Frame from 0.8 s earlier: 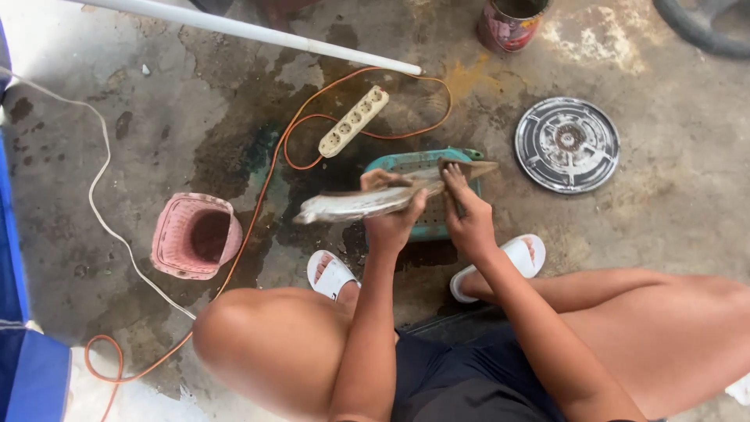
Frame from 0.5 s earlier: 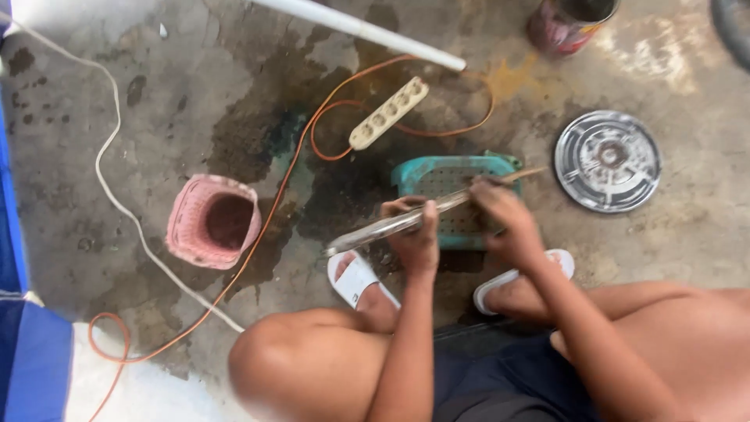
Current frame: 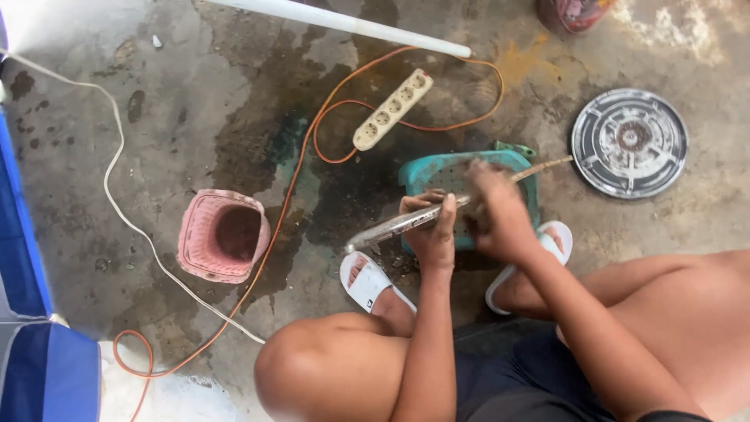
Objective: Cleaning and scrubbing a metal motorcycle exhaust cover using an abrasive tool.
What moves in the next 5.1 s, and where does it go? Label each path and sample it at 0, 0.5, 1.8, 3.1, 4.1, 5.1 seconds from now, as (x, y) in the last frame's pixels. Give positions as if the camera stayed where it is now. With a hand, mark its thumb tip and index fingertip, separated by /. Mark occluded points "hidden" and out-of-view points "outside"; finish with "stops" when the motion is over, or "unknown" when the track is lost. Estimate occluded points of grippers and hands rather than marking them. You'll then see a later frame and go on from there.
silver metal exhaust cover: (451, 205) (478, 196) (397, 279) (386, 275) (381, 264) (373, 261)
dark abrasive pad: (473, 173) (477, 180) (434, 227) (429, 230) (450, 223) (460, 218)
left hand: (451, 194)/(429, 210) (479, 191)/(447, 205) (391, 274)/(366, 289) (366, 281)/(346, 290) (345, 278)/(334, 284) (341, 271)/(334, 274)
right hand: (467, 218)/(469, 172) (461, 242)/(465, 188) (428, 270)/(426, 230) (418, 294)/(414, 239) (428, 292)/(427, 234) (445, 268)/(450, 217)

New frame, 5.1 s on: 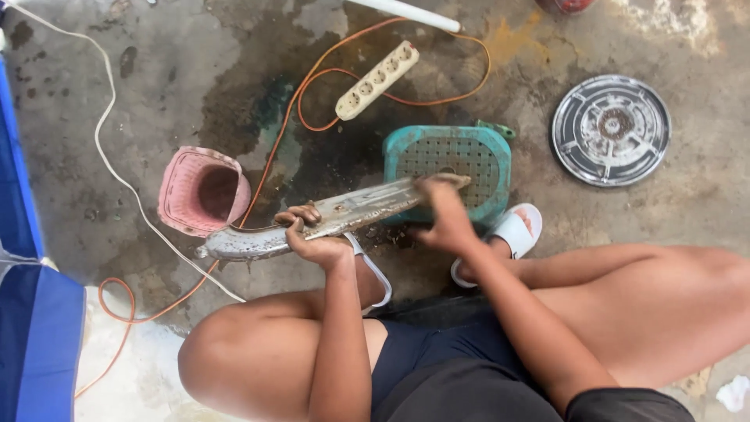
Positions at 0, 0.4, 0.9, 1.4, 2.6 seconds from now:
silver metal exhaust cover: (334, 216) (337, 214) (341, 213) (337, 215) (424, 184)
dark abrasive pad: (429, 184) (453, 174) (421, 187) (457, 175) (487, 179)
left hand: (301, 223)/(294, 226) (298, 221)/(292, 226) (299, 222)/(292, 224) (302, 223)/(293, 225) (352, 187)/(343, 195)
right hand: (412, 232)/(419, 182) (429, 222)/(444, 173) (395, 250)/(400, 192) (428, 220)/(444, 180) (429, 226)/(458, 172)

